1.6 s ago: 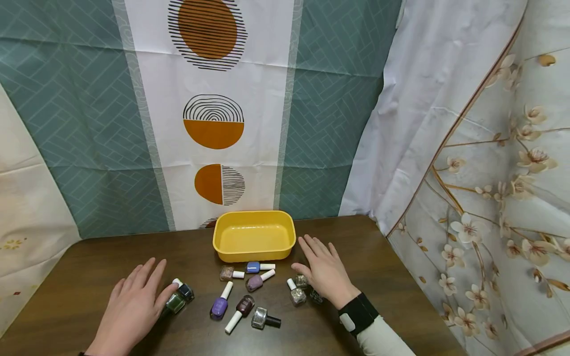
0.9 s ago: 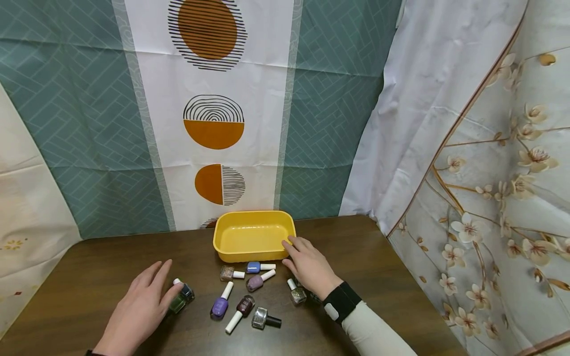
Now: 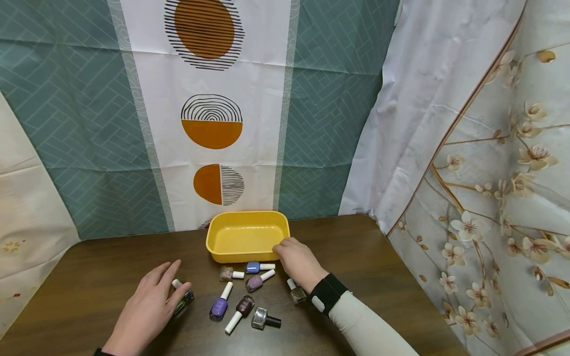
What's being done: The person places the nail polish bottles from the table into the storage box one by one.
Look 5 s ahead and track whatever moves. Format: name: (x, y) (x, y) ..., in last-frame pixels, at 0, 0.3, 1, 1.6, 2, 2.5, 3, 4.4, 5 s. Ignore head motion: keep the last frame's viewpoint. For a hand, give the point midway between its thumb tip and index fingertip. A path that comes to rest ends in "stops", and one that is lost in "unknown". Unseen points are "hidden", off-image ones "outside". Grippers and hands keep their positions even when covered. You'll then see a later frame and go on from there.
yellow plastic storage box: (248, 236) (241, 238) (231, 244) stops
green nail polish bottle with black cap: (180, 308) (180, 308) (180, 308) (180, 308) (180, 308) (175, 304) (175, 304) (179, 284) (198, 258)
left hand: (181, 274) (181, 275) (182, 278) (179, 283) (168, 299) (166, 311) (163, 321) (166, 300) (185, 274)
right hand: (273, 254) (268, 256) (259, 262) stops

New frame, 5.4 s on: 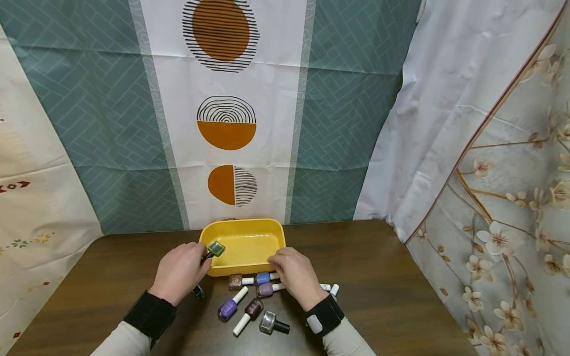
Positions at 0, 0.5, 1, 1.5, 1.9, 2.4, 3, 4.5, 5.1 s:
green nail polish bottle with black cap: (216, 249) (221, 245) (223, 246) (226, 250) (225, 251) (226, 256) stops
left hand: (204, 263) (210, 256) (212, 256) (216, 257) (215, 257) (213, 260) (213, 263) (200, 267) (189, 287)

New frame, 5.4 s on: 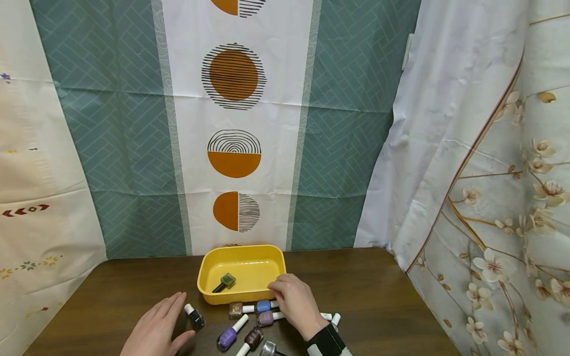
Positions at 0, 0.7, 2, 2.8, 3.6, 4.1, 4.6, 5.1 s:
dark navy nail polish bottle with white cap: (194, 316) (195, 316) (195, 321) (196, 321) (209, 301) (217, 286) (221, 280) (224, 276)
left hand: (188, 316) (187, 316) (188, 331) (186, 330) (197, 310) (206, 294) (211, 288) (214, 284)

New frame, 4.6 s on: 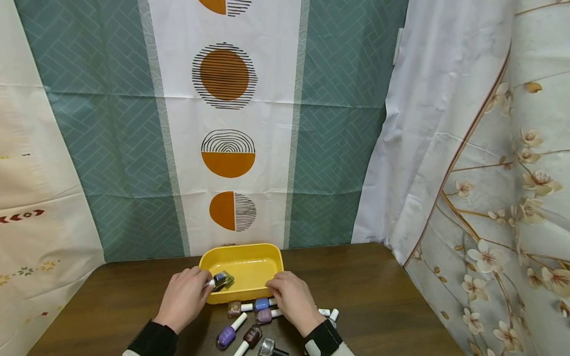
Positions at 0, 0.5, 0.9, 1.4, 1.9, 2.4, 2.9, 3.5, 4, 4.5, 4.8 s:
left hand: (209, 288) (212, 284) (214, 283) (215, 282) (216, 283) (217, 283) (218, 281) (220, 273) (221, 273) (220, 287) (219, 297)

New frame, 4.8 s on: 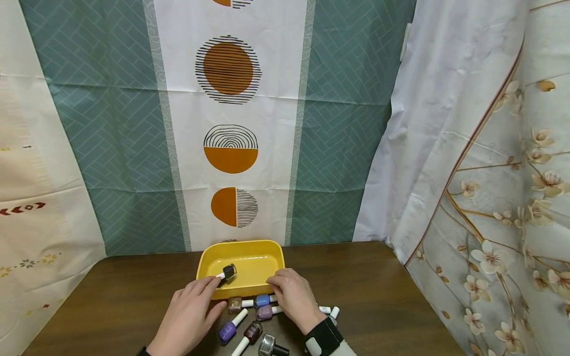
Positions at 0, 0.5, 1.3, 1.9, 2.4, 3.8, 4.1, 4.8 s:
left hand: (220, 293) (222, 316) (227, 328) (230, 330) (230, 330) (227, 335) stops

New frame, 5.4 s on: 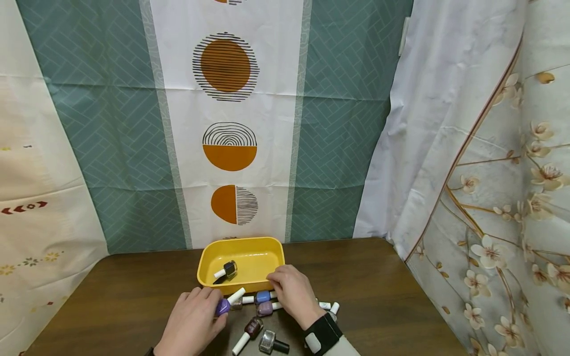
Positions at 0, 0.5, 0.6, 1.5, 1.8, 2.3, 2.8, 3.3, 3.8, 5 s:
purple nail polish bottle with white cap: (224, 306) (224, 290) (224, 286) (228, 270) (230, 270) (231, 268) (231, 270) (232, 270) (231, 273) hidden
left hand: (220, 313) (220, 296) (220, 291) (225, 276) (227, 275) (228, 274) (227, 274) (227, 275) (225, 278) (219, 284)

